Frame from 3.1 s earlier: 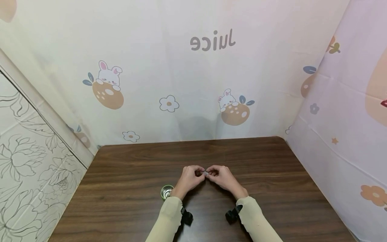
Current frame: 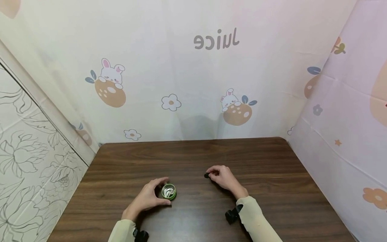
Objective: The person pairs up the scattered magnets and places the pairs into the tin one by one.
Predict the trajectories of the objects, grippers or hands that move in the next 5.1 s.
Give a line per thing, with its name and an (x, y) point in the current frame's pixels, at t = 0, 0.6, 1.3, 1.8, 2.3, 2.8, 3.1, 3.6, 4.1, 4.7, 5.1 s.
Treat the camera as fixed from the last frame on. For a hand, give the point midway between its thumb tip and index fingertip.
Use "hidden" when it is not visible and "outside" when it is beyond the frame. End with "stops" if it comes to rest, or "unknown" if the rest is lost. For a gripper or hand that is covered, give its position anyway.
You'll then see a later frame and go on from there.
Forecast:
small black round magnet: (206, 175) (206, 175) (200, 174) (192, 171) (183, 171) (174, 174) (170, 179) (167, 184) (166, 185) (166, 187) hidden
right hand: (214, 175) (213, 175) (208, 174) (200, 171) (190, 170) (181, 174) (176, 178) (174, 183) (173, 184) stops

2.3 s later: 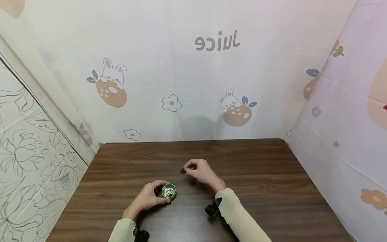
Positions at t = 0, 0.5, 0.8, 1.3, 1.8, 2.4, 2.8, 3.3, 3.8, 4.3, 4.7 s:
small black round magnet: (183, 171) (174, 174) (170, 179) (167, 184) (166, 185) (166, 187) hidden hidden hidden hidden hidden
right hand: (190, 171) (181, 174) (176, 178) (174, 183) (173, 184) (172, 186) (172, 186) (173, 186) (175, 185) (178, 186) (183, 186)

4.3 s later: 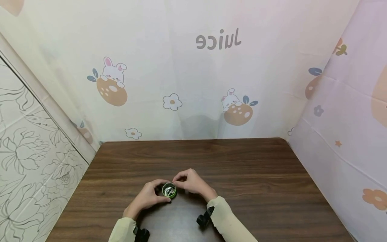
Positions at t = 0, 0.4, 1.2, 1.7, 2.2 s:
small round green tin: (169, 191) (170, 191) (170, 190) (176, 186) (185, 182)
left hand: (176, 193) (176, 193) (177, 193) (183, 188) (193, 184)
right hand: (178, 185) (183, 186) (200, 186) (207, 185) (214, 182)

